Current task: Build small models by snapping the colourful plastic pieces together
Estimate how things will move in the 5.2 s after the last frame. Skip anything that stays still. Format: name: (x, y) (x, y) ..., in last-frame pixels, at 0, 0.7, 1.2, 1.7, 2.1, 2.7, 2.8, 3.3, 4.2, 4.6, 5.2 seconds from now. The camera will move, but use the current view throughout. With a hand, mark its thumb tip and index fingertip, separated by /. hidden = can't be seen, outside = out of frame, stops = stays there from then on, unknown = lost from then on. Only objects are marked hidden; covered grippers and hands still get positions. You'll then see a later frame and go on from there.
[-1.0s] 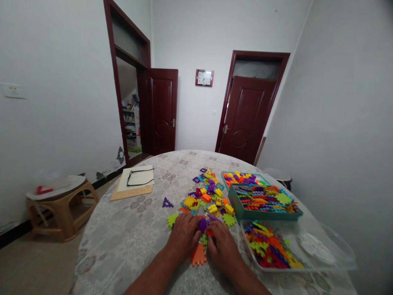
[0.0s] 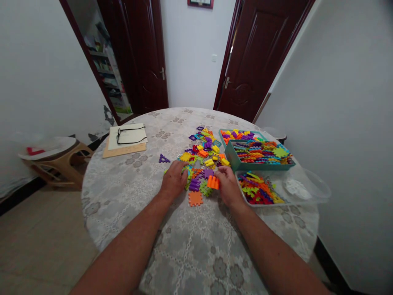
orange ribbed block: (213, 183) (216, 214) (211, 185) (206, 185) (210, 184) (208, 184) (210, 182) hidden hidden hidden hidden
purple ribbed block: (195, 185) (196, 185) (198, 172) (211, 194) (213, 194) (215, 187) (218, 185) (222, 174) (226, 185) stops
yellow ribbed block: (209, 162) (209, 162) (209, 162) (209, 162) (209, 162) (209, 162) (209, 162) (207, 162) (214, 170) (212, 171) (212, 174)
left hand: (186, 170)/(190, 165) (197, 189)/(198, 181) (201, 178)/(198, 168) (191, 172)/(191, 165) (185, 178)/(180, 168) (192, 173)/(195, 168) (199, 171)/(201, 165) (208, 165)/(210, 158) (217, 161)/(222, 155) (209, 160)/(212, 158) (200, 160)/(201, 158)
right hand: (214, 173)/(216, 171) (212, 210)/(215, 202) (212, 181)/(206, 180) (205, 183)/(205, 179) (207, 180)/(208, 183) (203, 186)/(201, 184) (205, 183)/(202, 182) (217, 171)/(215, 171) (214, 172)/(214, 172) (212, 174)/(212, 171) (209, 176)/(210, 175)

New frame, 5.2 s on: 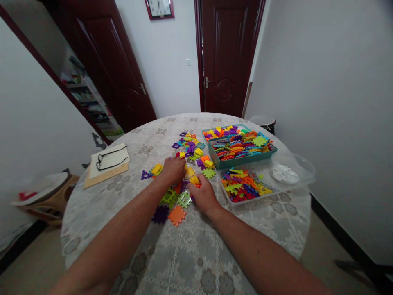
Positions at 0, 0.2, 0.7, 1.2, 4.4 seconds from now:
yellow ribbed block: (194, 180) (199, 176) (207, 177) (208, 178) hidden
left hand: (182, 168)/(184, 166) (187, 168)/(188, 162) (198, 175)/(199, 176) (206, 166)/(210, 161) (152, 183)/(152, 176)
right hand: (190, 184)/(191, 182) (194, 176)/(196, 178) (198, 172)/(199, 174) (199, 173)/(199, 175) unknown

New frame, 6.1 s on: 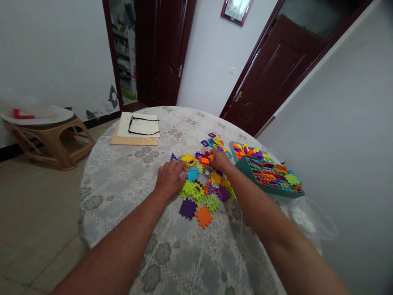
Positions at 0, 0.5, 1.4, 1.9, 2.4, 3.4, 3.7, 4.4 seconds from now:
handful of yellow, orange and purple blocks: (211, 157) (206, 161) (207, 158) (253, 144) (257, 153) stops
right hand: (212, 160)/(210, 156) (207, 164)/(204, 158) (209, 162)/(209, 153) (253, 146)/(254, 141) (258, 142)/(261, 139) unknown

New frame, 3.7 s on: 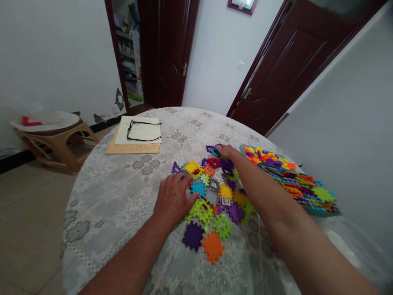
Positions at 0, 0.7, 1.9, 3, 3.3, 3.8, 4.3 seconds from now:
yellow square tile: (226, 192) (226, 192) hidden (229, 220) (237, 214) (237, 218) (240, 220)
left hand: (196, 193)/(193, 179) (195, 191)/(192, 179) (217, 211)/(220, 205) (204, 195)/(205, 183) (206, 194)/(204, 181) (214, 201)/(212, 184) (235, 217)/(231, 200)
right hand: (216, 149)/(218, 152) (220, 181)/(221, 176) (226, 213)/(223, 197) (226, 230)/(228, 210) (237, 226)/(237, 207) (235, 232)/(238, 210) (238, 233)/(243, 211)

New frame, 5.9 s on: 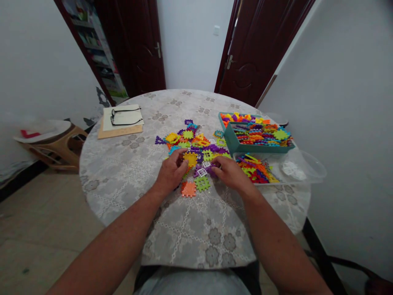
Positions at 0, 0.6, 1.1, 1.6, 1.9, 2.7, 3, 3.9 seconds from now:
lime perforated square tile: (202, 184) (202, 184) (202, 184) (202, 184) (202, 184) (202, 182) (204, 182) (185, 194)
light purple square tile: (211, 170) (204, 165) (213, 164) (271, 137) (268, 136) stops
left hand: (186, 161)/(188, 151) (199, 169)/(200, 157) (198, 168)/(200, 158) (191, 163)/(193, 160) (188, 160)/(190, 157) (182, 161)/(185, 156) (187, 166)/(186, 158) (176, 156)/(178, 149)
right hand: (213, 168)/(211, 166) (206, 162)/(203, 158) (213, 163)/(212, 161) (277, 132)/(280, 129) (277, 137)/(274, 133) (202, 190)/(204, 179) (204, 191)/(204, 179) (189, 192)/(188, 189)

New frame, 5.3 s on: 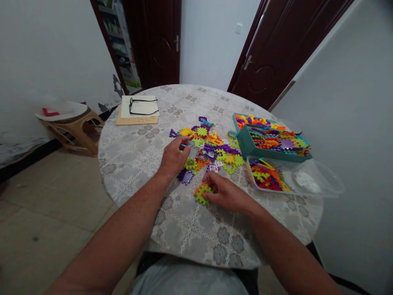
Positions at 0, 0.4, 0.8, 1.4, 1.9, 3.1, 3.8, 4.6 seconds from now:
orange square tile: (200, 193) (214, 171) (212, 173) (211, 177) (212, 171) hidden hidden hidden
lime perforated square tile: (204, 193) (214, 169) (212, 171) (211, 175) (212, 174) (284, 136) hidden hidden
grey square tile: (193, 152) (210, 164) hidden hidden hidden hidden hidden hidden
lime toothed tile: (191, 164) (191, 163) (191, 163) (191, 162) (209, 165) (284, 134) hidden hidden
lime gear piece: hidden hidden hidden hidden hidden (185, 154) (202, 161) (213, 169)
left hand: (189, 147)/(191, 140) (206, 164)/(209, 161) (202, 163)/(208, 161) (191, 167)/(197, 159) (207, 169)/(203, 167) (186, 158)/(185, 151) (203, 169)/(210, 152) (185, 163)/(184, 154)
right hand: (206, 194)/(204, 183) (215, 173)/(212, 168) (214, 175)/(211, 165) (214, 179)/(211, 175) (213, 177)/(211, 170) (294, 135)/(297, 128) (212, 165)/(210, 159) (217, 172)/(213, 166)

